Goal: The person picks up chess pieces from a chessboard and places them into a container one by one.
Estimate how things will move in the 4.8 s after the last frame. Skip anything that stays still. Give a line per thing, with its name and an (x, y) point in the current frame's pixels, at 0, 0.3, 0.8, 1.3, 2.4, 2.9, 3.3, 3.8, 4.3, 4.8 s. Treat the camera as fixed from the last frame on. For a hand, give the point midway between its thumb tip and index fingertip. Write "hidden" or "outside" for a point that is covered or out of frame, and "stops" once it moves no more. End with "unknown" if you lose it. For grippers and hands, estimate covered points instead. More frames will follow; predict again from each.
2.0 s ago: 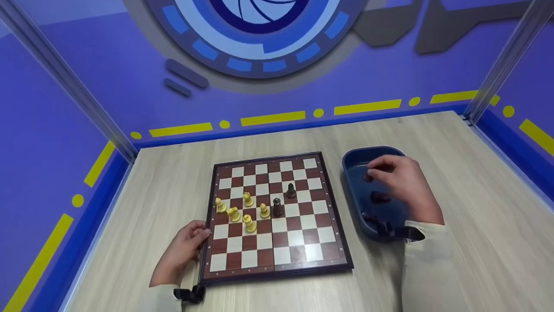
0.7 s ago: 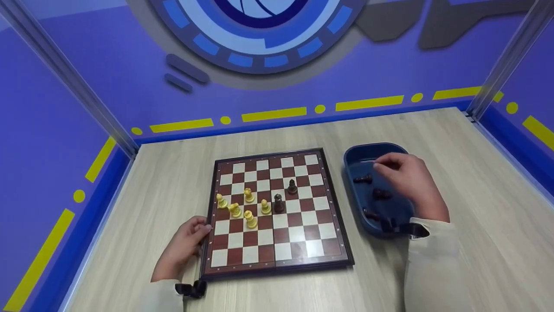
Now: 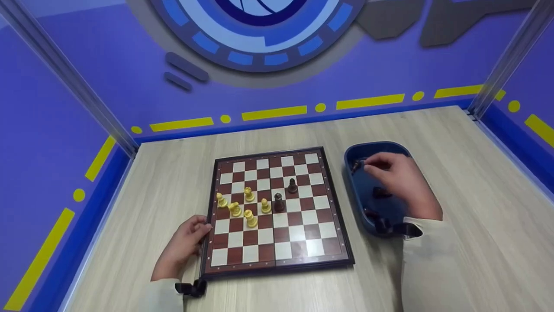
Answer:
right hand: (366, 168) (358, 170) (347, 174) (337, 176) (317, 186) (311, 190) (306, 192) (302, 194) (295, 199) (288, 202)

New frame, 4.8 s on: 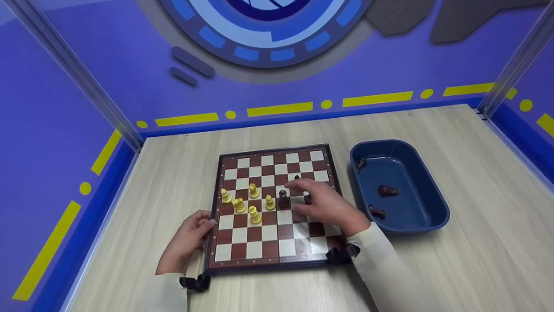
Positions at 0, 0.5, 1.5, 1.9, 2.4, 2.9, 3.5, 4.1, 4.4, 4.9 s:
tall dark chess piece: (284, 200) (284, 200) (285, 201) (286, 201) (289, 199) (293, 195) (298, 190) (309, 183) (314, 180) (321, 177)
right hand: (292, 199) (286, 201) (288, 202) (288, 201) (289, 196) (291, 192) (297, 186) (310, 177) (314, 175) (322, 171)

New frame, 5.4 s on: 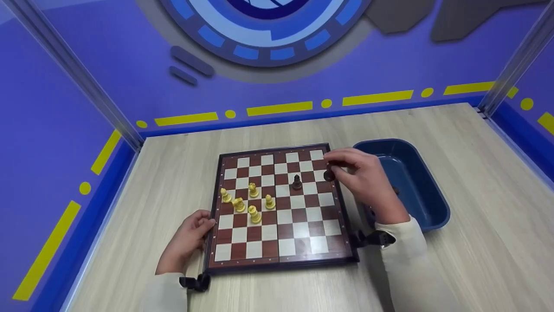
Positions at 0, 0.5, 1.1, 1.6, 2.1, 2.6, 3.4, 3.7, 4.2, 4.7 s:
tall dark chess piece: (329, 172) (340, 169) (348, 165) (356, 162) (365, 159) (369, 159) (372, 162) (366, 169) stops
right hand: (332, 166) (343, 160) (352, 157) (361, 153) (370, 151) (373, 150) (377, 151) (377, 151) (373, 151) (365, 154)

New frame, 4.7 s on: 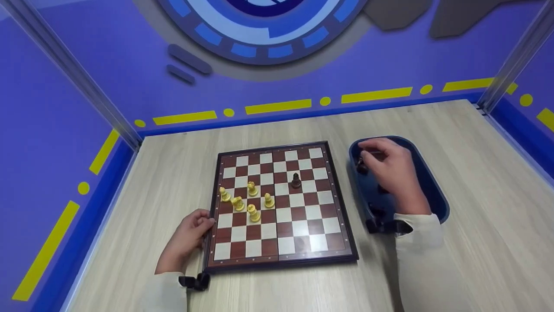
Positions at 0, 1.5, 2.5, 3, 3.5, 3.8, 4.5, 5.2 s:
right hand: (364, 152) (334, 161) (320, 167) (312, 171) (305, 176) (302, 179) (296, 182) (301, 187)

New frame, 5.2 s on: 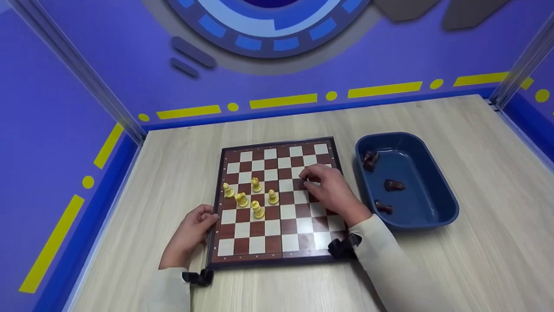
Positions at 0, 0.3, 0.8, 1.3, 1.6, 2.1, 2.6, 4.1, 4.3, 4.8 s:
dark chess bishop: (303, 180) (303, 181) (303, 182) (306, 183) (307, 183) (311, 179) (317, 176) (341, 163) (344, 162) (355, 158)
right hand: (306, 183) (307, 183) (307, 180) (308, 178) (309, 178) (313, 176) (318, 174) (344, 158) (347, 157) (359, 153)

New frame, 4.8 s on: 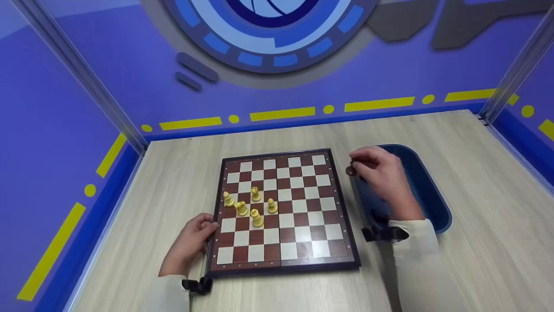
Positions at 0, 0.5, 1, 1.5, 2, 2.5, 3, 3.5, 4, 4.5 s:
dark chess bishop: (351, 168) (361, 165) (367, 165) (370, 167) (373, 168) (377, 169) stops
right hand: (355, 163) (365, 160) (370, 159) (373, 158) (371, 158) (365, 161) (349, 164) (333, 168) (325, 172) (317, 175)

